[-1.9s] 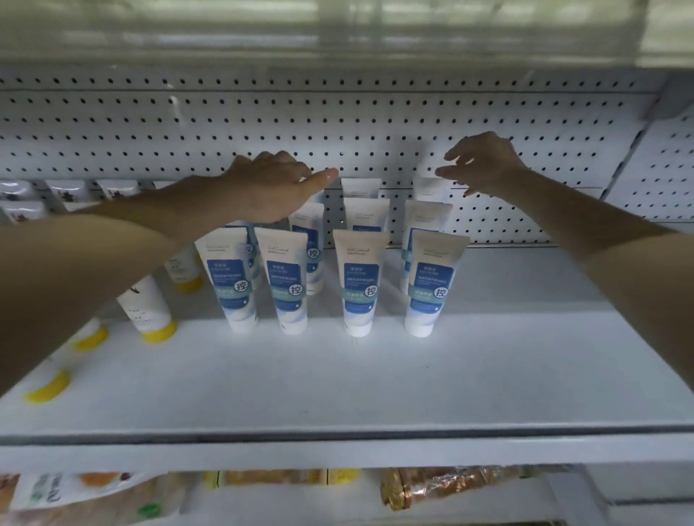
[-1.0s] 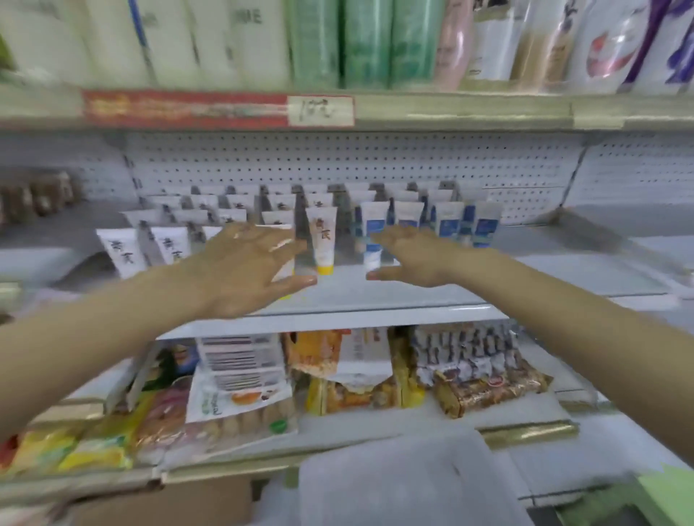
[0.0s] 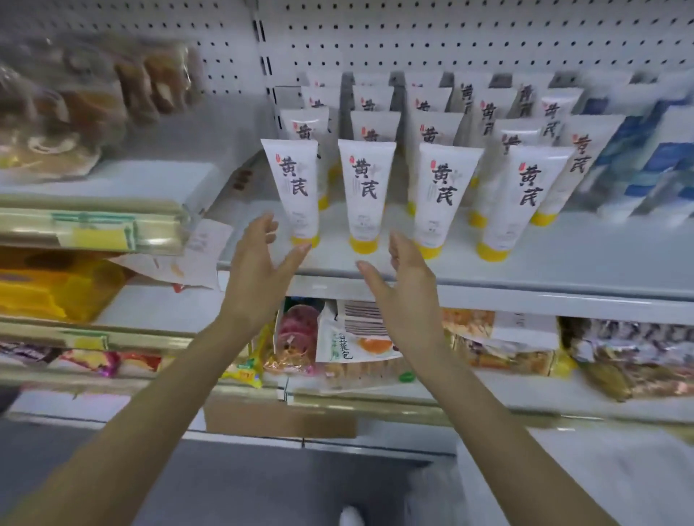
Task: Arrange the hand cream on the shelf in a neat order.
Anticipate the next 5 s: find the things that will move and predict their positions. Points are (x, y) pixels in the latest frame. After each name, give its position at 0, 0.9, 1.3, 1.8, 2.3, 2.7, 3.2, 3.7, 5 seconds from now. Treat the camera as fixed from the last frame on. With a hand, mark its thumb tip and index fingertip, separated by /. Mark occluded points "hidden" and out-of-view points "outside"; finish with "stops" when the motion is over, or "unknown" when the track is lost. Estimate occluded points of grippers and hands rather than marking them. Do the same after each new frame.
left hand: (305, 244)/(273, 214) (318, 233)/(299, 227) (321, 234)/(304, 227) (319, 239)/(303, 229) (317, 239)/(303, 219) (296, 214)/(246, 168) (296, 57)/(287, 22) (310, 56)/(310, 34) (333, 75)/(333, 80)
right hand: (362, 259)/(387, 227) (354, 242)/(369, 232) (355, 241)/(370, 235) (353, 241)/(371, 231) (353, 244)/(370, 224) (360, 244)/(382, 224) (367, 61)/(367, 41) (363, 66)/(369, 51) (366, 84)/(375, 84)

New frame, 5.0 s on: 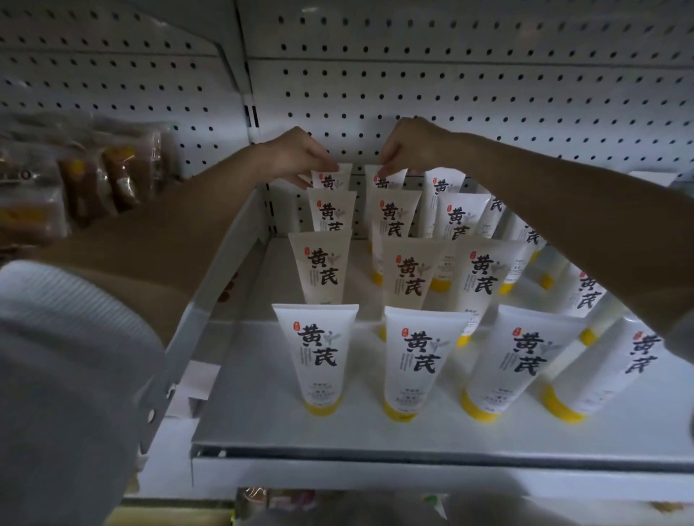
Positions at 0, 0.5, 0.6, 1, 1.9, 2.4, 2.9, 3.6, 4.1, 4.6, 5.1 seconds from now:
white hand cream tube with yellow cap: (410, 273) (410, 273) (410, 273) (410, 273) (410, 273) (410, 273) (410, 273) (410, 273) (410, 273) (408, 273) (393, 273)
left hand: (339, 167)/(338, 170) (340, 168)/(338, 170) (340, 163)/(337, 165) (342, 147)/(341, 152) (337, 211)/(343, 202) (337, 210)/(343, 204) (339, 209)/(342, 205) (340, 212)/(345, 205) (326, 148)/(332, 149) (330, 262)/(335, 258) (330, 258)/(332, 261)
right hand: (378, 177)/(386, 174) (375, 173)/(379, 171) (377, 174)/(384, 172) (390, 138)/(393, 147) (388, 214)/(383, 207) (378, 207)/(373, 199) (380, 211)/(381, 207) (381, 209)/(390, 209) (391, 158)/(390, 163) (394, 275)/(404, 271) (380, 262)/(392, 264)

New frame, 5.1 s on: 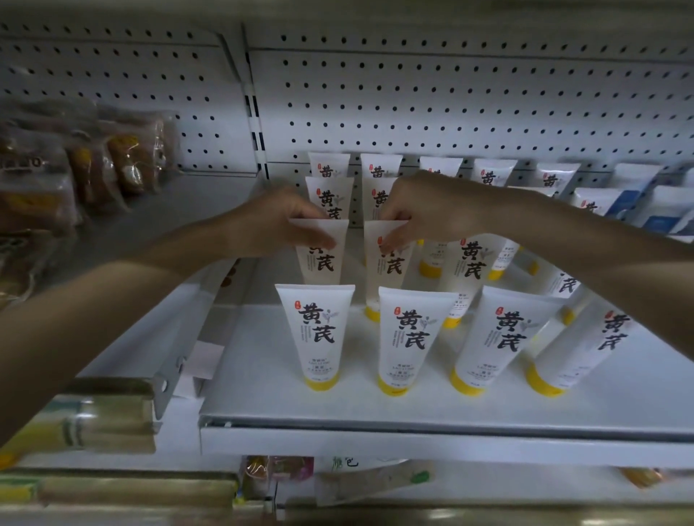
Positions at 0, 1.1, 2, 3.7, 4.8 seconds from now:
white hand cream tube with yellow cap: (408, 339) (408, 339) (397, 334) stops
white hand cream tube with yellow cap: (320, 252) (341, 275) stops
left hand: (328, 244)/(331, 247) (331, 197)/(344, 182) (331, 322)/(327, 310) (533, 323)/(492, 315) (542, 207)/(519, 205)
right hand: (376, 248)/(387, 250) (379, 206)/(376, 207) (391, 317)/(416, 315) (594, 334)/(593, 332) unknown

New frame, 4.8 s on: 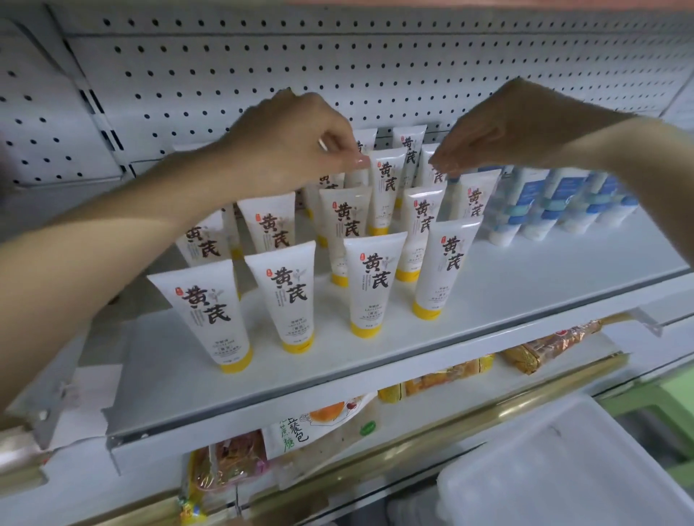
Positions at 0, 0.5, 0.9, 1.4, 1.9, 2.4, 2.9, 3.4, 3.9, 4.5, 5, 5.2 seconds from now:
left hand: (372, 159)/(362, 162) (364, 202)/(335, 208) (364, 203)/(330, 210) (363, 201)/(339, 212) (363, 200)/(345, 210) (359, 210)/(337, 219) (367, 204)/(337, 216) (331, 148)/(326, 150) (337, 176)/(317, 182) (336, 173)/(323, 179) (323, 127)/(316, 124) (322, 146)/(311, 148)

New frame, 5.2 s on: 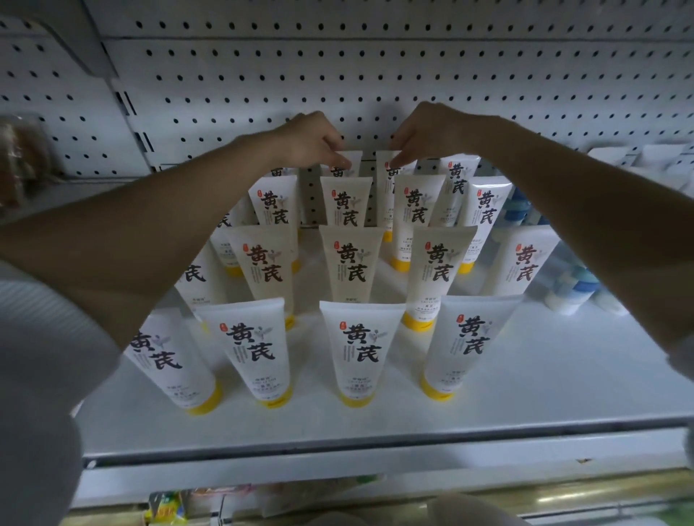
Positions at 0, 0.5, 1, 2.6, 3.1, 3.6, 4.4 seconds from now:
left hand: (351, 166)/(340, 166) (346, 169)/(343, 165) (346, 167)/(344, 164) (406, 153)/(396, 159) (431, 130)/(423, 137) (435, 198)/(426, 196) (440, 190)/(429, 186)
right hand: (388, 165)/(388, 155) (393, 168)/(393, 164) (395, 166)/(397, 165) (452, 165)/(456, 163) unknown

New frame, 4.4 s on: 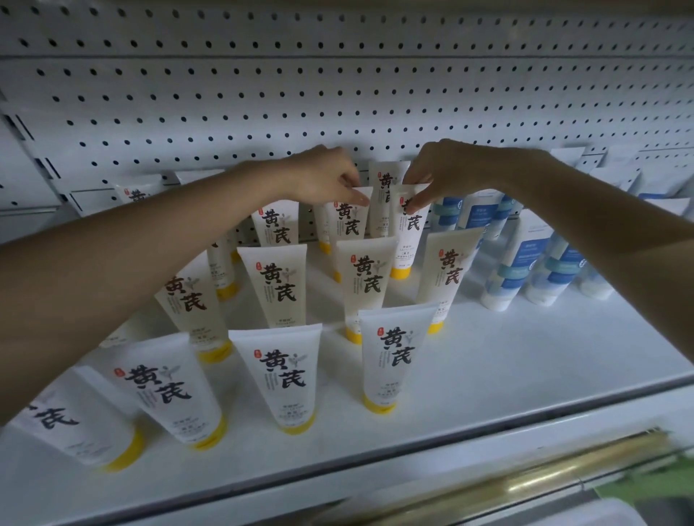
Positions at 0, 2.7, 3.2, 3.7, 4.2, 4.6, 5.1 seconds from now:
white hand cream tube with yellow cap: (282, 376) (279, 394) (281, 429) (281, 429) (281, 429) (281, 429) hidden
white hand cream tube with yellow cap: (391, 357) hidden (404, 407) stops
white hand cream tube with yellow cap: (410, 226) (411, 208) (411, 208) (411, 208) (411, 208) hidden hidden
left hand: (368, 202)/(359, 198) (331, 351)/(344, 300) (348, 365)/(349, 269) unknown

